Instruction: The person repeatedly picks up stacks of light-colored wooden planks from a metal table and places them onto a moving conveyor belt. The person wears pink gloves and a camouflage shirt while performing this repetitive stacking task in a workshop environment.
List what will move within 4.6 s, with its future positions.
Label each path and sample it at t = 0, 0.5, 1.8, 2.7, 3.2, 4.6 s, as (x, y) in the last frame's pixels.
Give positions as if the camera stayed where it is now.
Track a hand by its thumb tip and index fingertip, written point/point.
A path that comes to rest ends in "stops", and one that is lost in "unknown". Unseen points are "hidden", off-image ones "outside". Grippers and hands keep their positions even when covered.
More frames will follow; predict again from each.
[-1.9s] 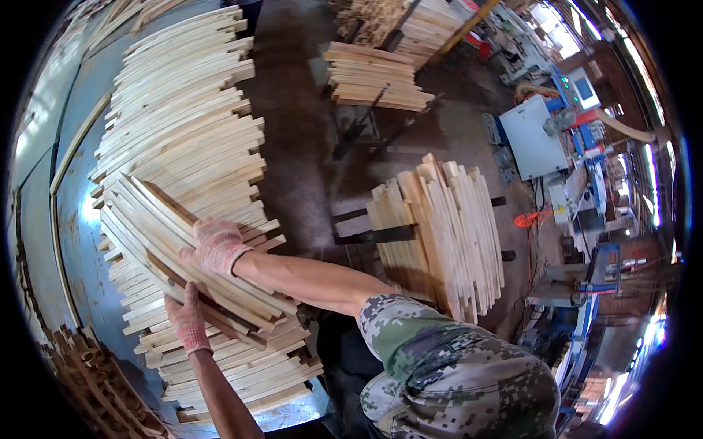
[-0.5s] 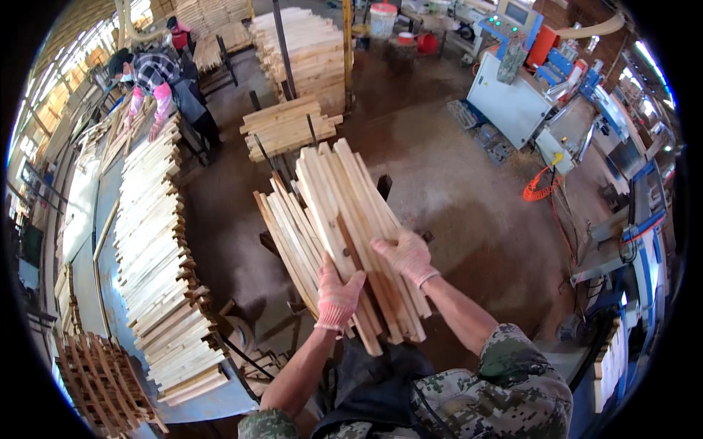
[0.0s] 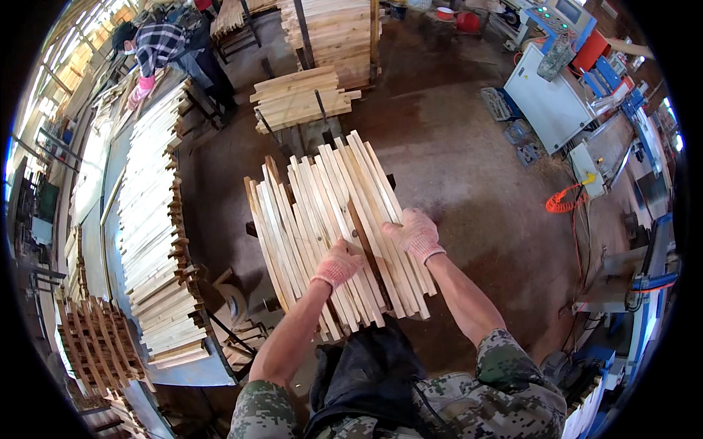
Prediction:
bundle of pale wooden planks with one dark strip: (366, 230) (367, 230) (310, 214) stops
wide bundle of pale wooden planks: (152, 252) (152, 252) (152, 252) (162, 249) (154, 249) (151, 276)
left hand: (362, 258)/(346, 243) (363, 255)/(356, 259) (188, 328)/(192, 335) (186, 287)/(193, 303) (181, 290)/(187, 303) (159, 306)/(167, 314)
right hand: (386, 226)/(405, 220) (398, 222)/(405, 221) (203, 262)/(208, 243) (190, 173)/(202, 176) (183, 180)/(193, 186) (150, 232)/(159, 223)

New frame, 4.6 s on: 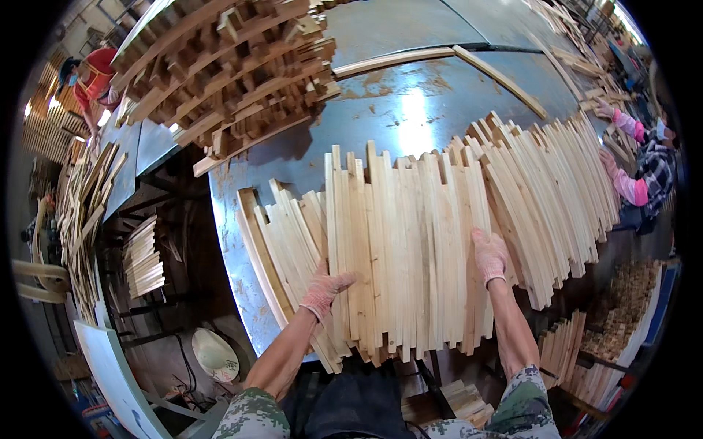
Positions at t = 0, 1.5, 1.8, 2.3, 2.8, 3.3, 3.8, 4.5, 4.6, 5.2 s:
wide bundle of pale wooden planks: (409, 252) (149, 412) (157, 423) (151, 428) outside outside stops
left hand: (356, 275)/(340, 255) outside outside outside outside outside outside outside outside outside
right hand: (477, 231)/(486, 239) (118, 357)/(126, 346) (127, 385)/(123, 370) (124, 396)/(124, 386) outside/(150, 434) outside (157, 436)/(153, 433) outside outside outside

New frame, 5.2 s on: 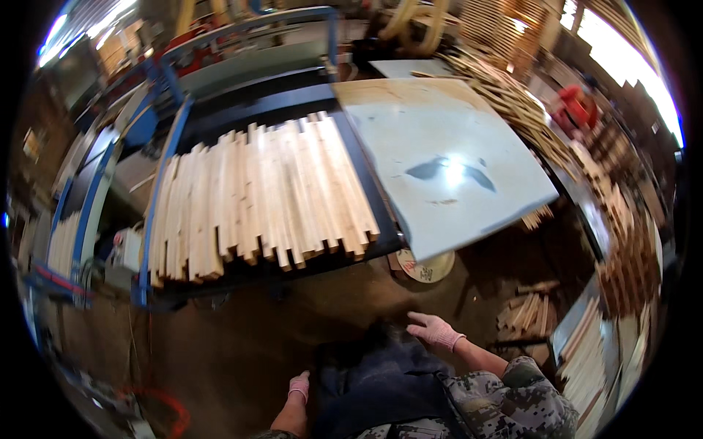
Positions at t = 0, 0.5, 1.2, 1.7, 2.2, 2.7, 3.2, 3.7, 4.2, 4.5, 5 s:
wide bundle of pale wooden planks: hidden (579, 352) (579, 352) (579, 352) (579, 352) (575, 361) (577, 345) (573, 341) (566, 329) (572, 331) (587, 295)
left hand: (308, 369)/(307, 376) (347, 343)/(340, 350) (419, 316)/(408, 321) (490, 298)/(482, 301) (554, 330)/(553, 328) (564, 340)/(557, 341) (567, 321)/(565, 312) (571, 310)/(563, 296) (558, 309)/(550, 311) (570, 317)/(563, 317) (580, 301)/(572, 290)
right hand: (411, 328)/(412, 315) (452, 371)/(451, 370) (489, 378)/(483, 377) (501, 391)/(492, 397) (545, 407)/(536, 418) (551, 418)/(543, 424) (559, 391)/(558, 396) (576, 370)/(573, 375) (571, 352)/(569, 358) (574, 356)/(571, 357) (602, 324)/(599, 323)

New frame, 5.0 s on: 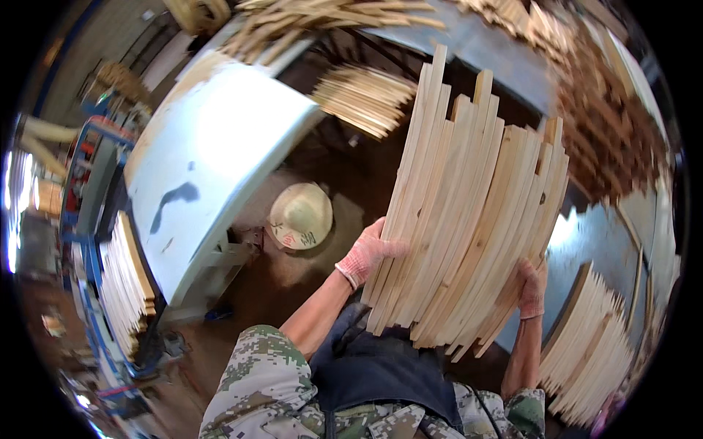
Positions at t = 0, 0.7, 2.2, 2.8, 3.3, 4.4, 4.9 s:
wide bundle of pale wooden planks: (467, 219) (298, 270) (227, 201) (204, 210) stops
small bunch of pale wooden planks: hidden hidden (182, 250) (111, 198) stops
left hand: (420, 259)/(413, 228) (238, 307)/(243, 291) (174, 269)/(148, 258) (144, 323)/(123, 323) (125, 388)/(115, 395) (224, 392)/(226, 388) (261, 396)/(266, 395)
right hand: (529, 264)/(533, 248) (335, 215)/(335, 187) (236, 151)/(254, 129) (201, 156)/(205, 118) (176, 259)/(168, 234) (166, 281)/(163, 253) (164, 281)/(161, 254)

